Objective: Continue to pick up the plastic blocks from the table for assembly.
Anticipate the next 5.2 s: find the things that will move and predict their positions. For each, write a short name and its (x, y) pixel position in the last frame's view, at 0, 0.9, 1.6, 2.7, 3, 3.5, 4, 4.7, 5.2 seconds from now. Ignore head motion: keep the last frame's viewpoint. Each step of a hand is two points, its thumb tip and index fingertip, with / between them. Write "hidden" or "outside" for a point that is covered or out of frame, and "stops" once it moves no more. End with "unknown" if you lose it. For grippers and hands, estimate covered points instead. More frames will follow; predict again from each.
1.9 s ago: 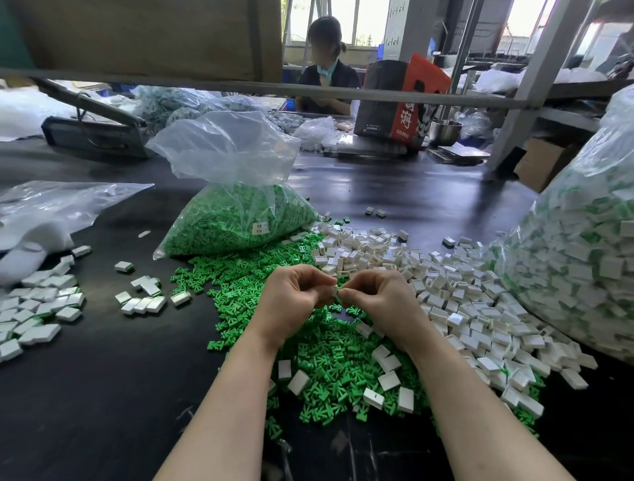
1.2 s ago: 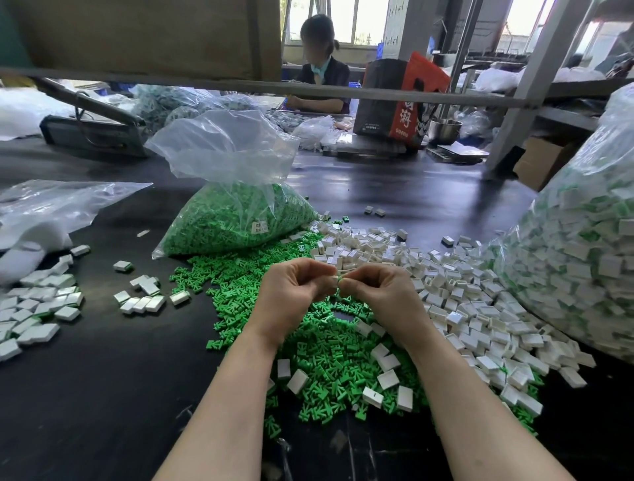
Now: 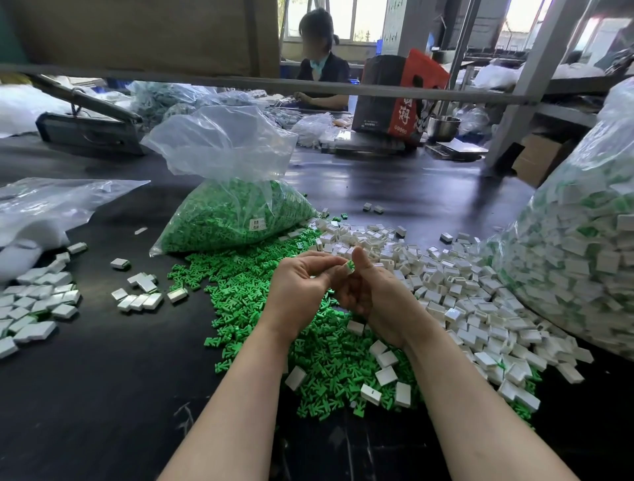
left hand: (344, 269)/(350, 260) (346, 269)/(352, 260) (345, 269)/(353, 263) (341, 267)/(343, 269) (345, 268)/(349, 265) (350, 266)/(359, 261) (349, 263)/(355, 261) (341, 269)/(343, 270) (346, 264)/(343, 272)
right hand: (354, 247)/(333, 284) (355, 250)/(333, 283) (356, 250)/(329, 282) (346, 256)/(344, 268) (354, 238)/(335, 291) (354, 242)/(348, 288) (358, 240)/(336, 286) (341, 254)/(322, 277) (339, 254)/(327, 280)

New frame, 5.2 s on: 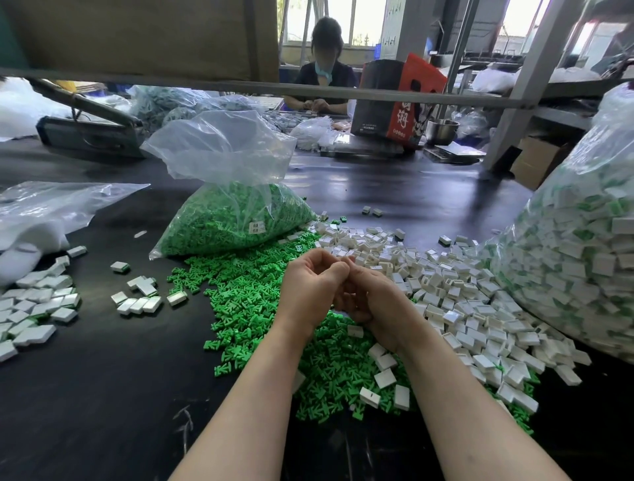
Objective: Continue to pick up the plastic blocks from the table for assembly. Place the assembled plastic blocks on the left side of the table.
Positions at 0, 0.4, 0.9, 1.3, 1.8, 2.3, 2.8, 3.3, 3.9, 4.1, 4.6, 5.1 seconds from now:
small white plastic block: hidden hidden hidden hidden (323, 287) (323, 287) (323, 287) (323, 289) (322, 275) (323, 271) (322, 264) (322, 262)
small green plastic clip: hidden hidden hidden hidden hidden hidden hidden hidden hidden (338, 294) (337, 263) (346, 260)
left hand: (345, 267)/(342, 275) (345, 271)/(340, 277) (345, 273)/(340, 281) (341, 268)/(335, 278) (244, 251)/(244, 257) (178, 288)/(176, 283) (272, 265)/(273, 260) (331, 284)/(329, 275) (324, 283)/(326, 271) (328, 278)/(328, 269) (325, 268)/(327, 256) (327, 267)/(323, 261)
right hand: (338, 258)/(326, 283) (339, 260)/(329, 283) (339, 262)/(331, 284) (338, 252)/(322, 282) (356, 246)/(343, 272) (362, 265)/(365, 272) (345, 287)/(320, 261) (335, 290)/(342, 273) (336, 289)/(337, 277) (334, 290)/(342, 280) (342, 266)/(345, 253) (348, 260)/(345, 254)

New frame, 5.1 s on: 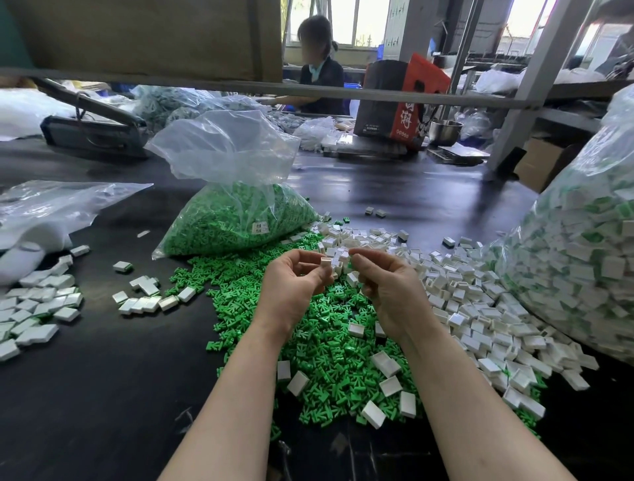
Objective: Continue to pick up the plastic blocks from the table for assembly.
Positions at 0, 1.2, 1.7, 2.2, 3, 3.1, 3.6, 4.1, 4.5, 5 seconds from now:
small white plastic block: (326, 263) (333, 271) (334, 274) (335, 284) (336, 289) (336, 289) (336, 278) (338, 279) hidden hidden
small green plastic clip: (350, 261) (340, 268) (339, 274) (339, 284) (339, 290) (339, 290) (341, 272) (341, 273) hidden hidden
left hand: (330, 268)/(326, 262) (335, 273)/(339, 265) (334, 278)/(338, 269) (333, 288)/(338, 279) (333, 292)/(340, 283) (334, 292)/(342, 284) (331, 279)/(341, 271) (335, 274)/(343, 292) (338, 281)/(344, 299) (340, 283)/(347, 298)
right hand: (352, 262)/(349, 255) (344, 269)/(345, 268) (342, 273)/(343, 276) (338, 284)/(340, 286) (339, 290)/(339, 292) (340, 291)/(339, 292) (339, 281)/(336, 295) (341, 279)/(342, 296) (338, 286)/(336, 297) (337, 287)/(333, 298)

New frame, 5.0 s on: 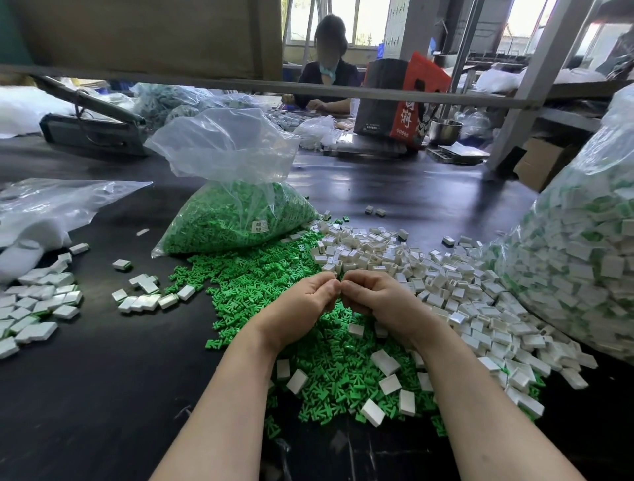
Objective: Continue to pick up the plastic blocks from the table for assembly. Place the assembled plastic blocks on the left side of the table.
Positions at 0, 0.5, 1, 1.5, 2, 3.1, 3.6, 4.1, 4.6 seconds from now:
left hand: (340, 282)/(347, 297) (336, 282)/(340, 291) (350, 275)/(350, 271) (350, 272)/(354, 264) (344, 272)/(349, 272) (350, 276)/(347, 277) (342, 271)/(344, 272) (288, 255)/(285, 256) (178, 291)/(170, 279)
right hand: (336, 286)/(333, 297) (337, 281)/(334, 295) (357, 248)/(337, 304) (354, 253)/(338, 283) (353, 255)/(319, 281) (342, 266)/(319, 271) (351, 255)/(328, 286) (344, 258)/(335, 290) (368, 248)/(361, 270)

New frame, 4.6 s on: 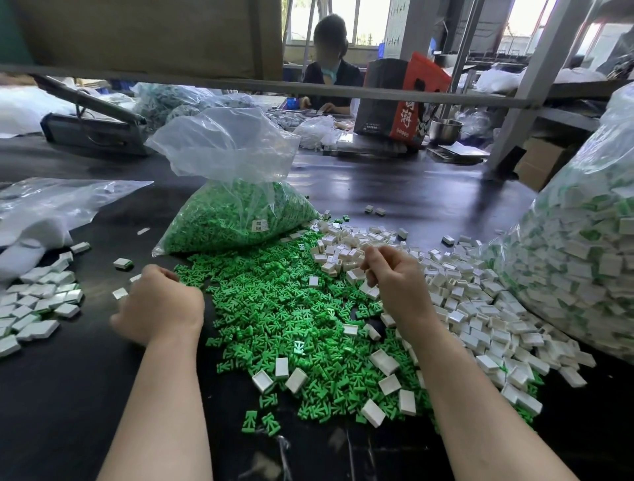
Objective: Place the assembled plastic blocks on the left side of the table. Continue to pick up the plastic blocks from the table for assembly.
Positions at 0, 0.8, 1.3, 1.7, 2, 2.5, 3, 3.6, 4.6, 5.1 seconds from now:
small white plastic block: (369, 290) (365, 287) (357, 262) (338, 262) (337, 263) (333, 261) (332, 260) (337, 265) (335, 282) (337, 288)
small green plastic clip: hidden hidden hidden hidden hidden (343, 268) (349, 261) (342, 259) (338, 281) (340, 289)
left hand: (178, 290)/(171, 278) (296, 263)/(298, 261) (332, 274)/(337, 268) (344, 269)/(340, 261) (346, 272)/(336, 267) (342, 268)/(323, 260) (335, 268)/(331, 260) (345, 270)/(336, 265) (333, 286)/(333, 281) (333, 293)/(335, 287)
right hand: (367, 247)/(361, 269) (373, 280)/(372, 274) (357, 261)/(360, 255) (342, 271)/(345, 264) (330, 304)/(328, 293) (344, 275)/(338, 262) (354, 259)/(352, 254) (346, 255)/(347, 254) (336, 283)/(340, 284) (338, 290)/(341, 292)

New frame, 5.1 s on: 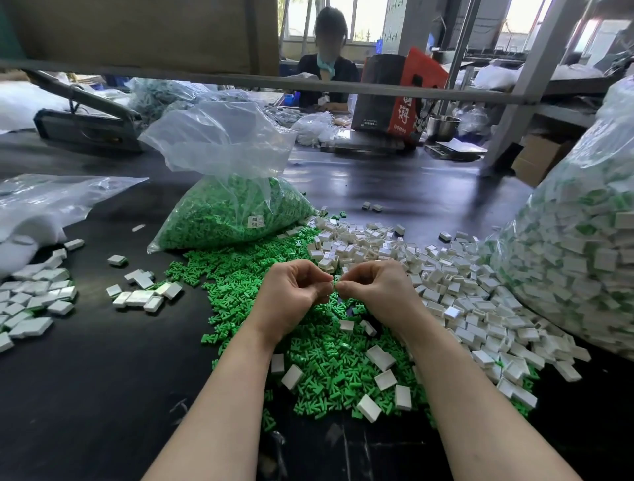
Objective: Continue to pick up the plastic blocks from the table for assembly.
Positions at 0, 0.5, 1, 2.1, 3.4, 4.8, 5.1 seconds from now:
small white plastic block: (333, 285) (332, 286) (331, 285) (341, 265) (344, 266) hidden hidden
small green plastic clip: (336, 285) (335, 286) hidden (344, 262) (348, 262) hidden hidden
left hand: (330, 289)/(332, 284) (328, 289)/(330, 285) (327, 288)/(333, 283) (341, 268)/(344, 259) (342, 270)/(348, 256) (334, 270)/(343, 271) (336, 268)/(339, 275)
right hand: (335, 286)/(337, 288) (334, 288)/(335, 289) (332, 288)/(334, 286) (348, 241)/(330, 289) (354, 239)/(330, 288) (336, 250)/(312, 273) (333, 257)/(315, 276)

